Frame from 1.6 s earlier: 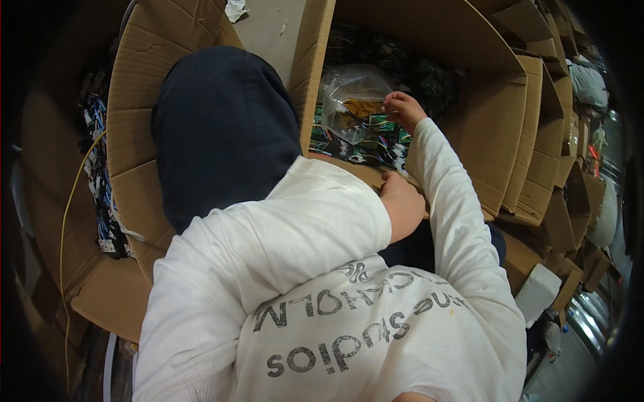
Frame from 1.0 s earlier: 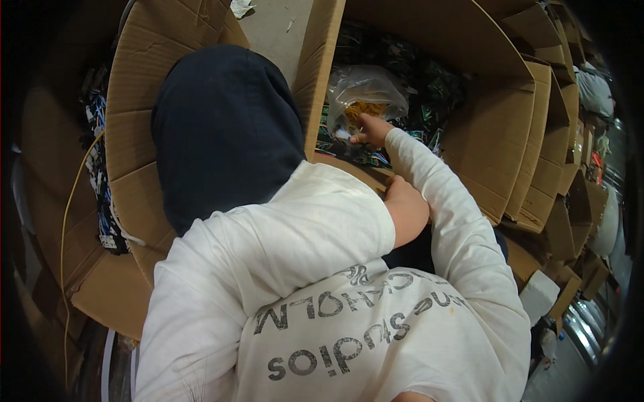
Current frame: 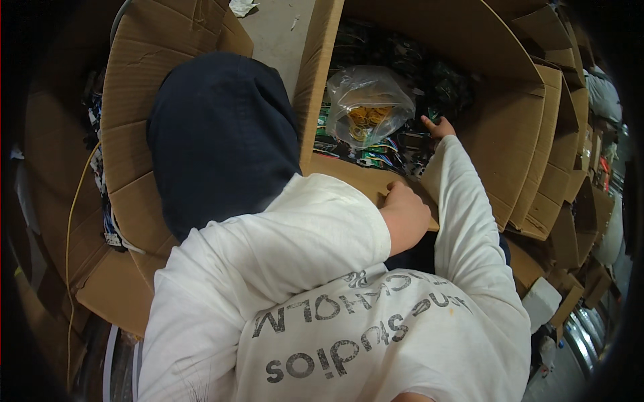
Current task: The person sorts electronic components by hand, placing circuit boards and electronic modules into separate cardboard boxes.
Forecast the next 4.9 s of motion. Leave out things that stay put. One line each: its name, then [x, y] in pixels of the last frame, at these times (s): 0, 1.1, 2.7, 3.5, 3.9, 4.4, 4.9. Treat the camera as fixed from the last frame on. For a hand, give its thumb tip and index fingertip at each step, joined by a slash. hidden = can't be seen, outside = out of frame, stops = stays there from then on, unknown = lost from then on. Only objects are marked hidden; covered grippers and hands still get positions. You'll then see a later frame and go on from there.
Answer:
stack of black display modules with green circuit boards: [431, 117] [487, 196] [499, 167] [466, 189] [481, 184] [475, 191] [507, 222]
yellow rubber band: hidden hidden [509, 192] [500, 196] [496, 193] [505, 184] [511, 173]
left hand: [409, 231]/[414, 215] [476, 199]/[474, 166] [504, 199]/[502, 136] [450, 203]/[468, 174] [470, 194]/[469, 163] [476, 195]/[451, 175] [497, 231]/[497, 211]
right hand: [425, 119]/[440, 124] [513, 200]/[506, 189] [494, 196]/[547, 150] [453, 217]/[550, 178] [496, 180]/[544, 146] [494, 181]/[532, 136] [525, 157]/[540, 133]

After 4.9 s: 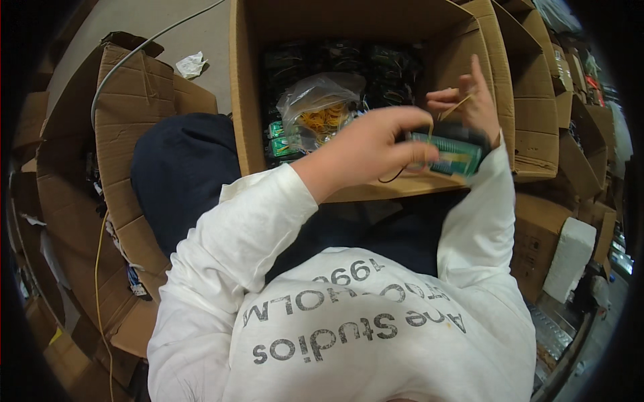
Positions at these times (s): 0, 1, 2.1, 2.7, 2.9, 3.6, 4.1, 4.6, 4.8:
stack of black display modules with green circuit boards: [444, 152] [403, 118] hidden hidden hidden hidden hidden hidden hidden
yellow rubber band: [451, 109] [414, 112] hidden hidden hidden hidden hidden hidden hidden
display module with green circuit board and wires: hidden hidden hidden hidden hidden hidden [347, 112] [373, 106] [378, 114]
left hand: [432, 165]/[431, 147] [394, 128]/[380, 118] [406, 188]/[399, 184] [410, 182]/[403, 177] [410, 185]/[402, 180] [405, 194]/[399, 191] [399, 195]/[394, 192] [402, 193]/[400, 195] [392, 180]/[390, 177]
right hand: [450, 85]/[463, 56] [416, 133]/[427, 60] [346, 142]/[339, 129] [343, 144]/[339, 138] [335, 126]/[332, 121] [355, 127]/[365, 107] [348, 123]/[355, 116] [363, 124]/[366, 120] [375, 105]/[377, 105]

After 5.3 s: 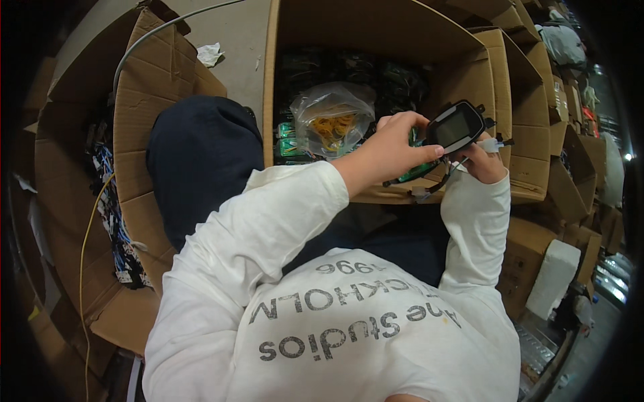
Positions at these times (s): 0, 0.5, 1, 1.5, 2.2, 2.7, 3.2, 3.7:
black and silver display module with wires: [455, 128] [395, 103] [384, 101] [385, 113] [377, 100] [386, 94] [431, 105] [430, 103]
display module with green circuit board and wires: [415, 163] [458, 109] [427, 118] [441, 127] [399, 98] [406, 92] [435, 122] [435, 118]
left hand: [441, 149]/[421, 122] [401, 112]/[384, 99] [390, 110]/[371, 96] [390, 127]/[371, 109] [392, 109]/[376, 100] [407, 108]/[392, 87] [423, 132]/[417, 103] [428, 126]/[410, 109]
right hand: [460, 146]/[450, 140] [517, 117]/[500, 115] [481, 126]/[452, 122] [499, 119]/[481, 118] [422, 143]/[429, 139] [446, 155]/[438, 139] [451, 115]/[447, 100] [465, 115]/[452, 104]

